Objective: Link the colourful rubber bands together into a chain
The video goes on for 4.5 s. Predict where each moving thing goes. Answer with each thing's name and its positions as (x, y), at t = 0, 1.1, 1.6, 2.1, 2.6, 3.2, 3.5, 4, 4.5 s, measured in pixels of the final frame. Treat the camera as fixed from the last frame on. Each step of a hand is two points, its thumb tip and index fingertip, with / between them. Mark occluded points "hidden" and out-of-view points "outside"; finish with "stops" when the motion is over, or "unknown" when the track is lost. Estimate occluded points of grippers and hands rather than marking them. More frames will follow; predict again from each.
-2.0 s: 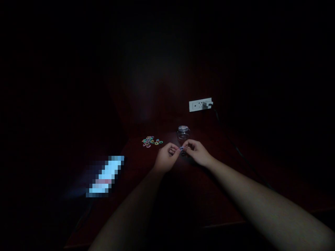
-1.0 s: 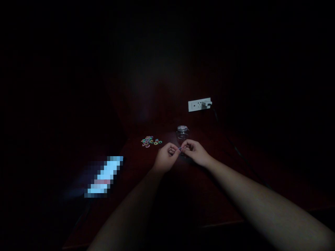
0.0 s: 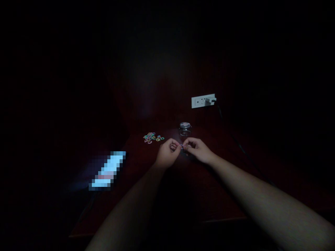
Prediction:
purple rubber band: (182, 146) (199, 145) (210, 146) (211, 146) (206, 144) (204, 145) (204, 146) (204, 146) (206, 148)
left hand: (181, 147)/(179, 147) (177, 147)/(177, 148) (177, 146)/(176, 147) (177, 146)/(176, 147) (199, 159)/(196, 148) (205, 159)/(200, 147) (206, 159)/(202, 147) (208, 163)/(203, 152) (203, 178)/(202, 172)
right hand: (182, 147)/(184, 148) (200, 146)/(201, 146) (212, 149)/(212, 148) (211, 148)/(209, 147) (208, 147)/(205, 146) stops

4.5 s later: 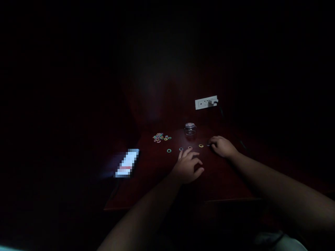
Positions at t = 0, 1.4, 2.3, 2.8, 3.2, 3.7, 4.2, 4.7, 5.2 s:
left hand: (205, 169)/(204, 164) (169, 152)/(166, 150) (166, 140)/(167, 138) (162, 140)/(162, 140) (160, 138)/(160, 137) (166, 139)/(168, 137) (164, 136)/(162, 137) (170, 152)/(170, 152) (171, 151)/(171, 150)
right hand: (212, 144)/(207, 145) (212, 144)/(207, 143) (222, 136)/(217, 136) (220, 136)/(217, 136) (220, 136)/(216, 136) (220, 136)/(216, 136) (220, 136)/(216, 136) (211, 143)/(205, 141) (211, 148)/(206, 143)

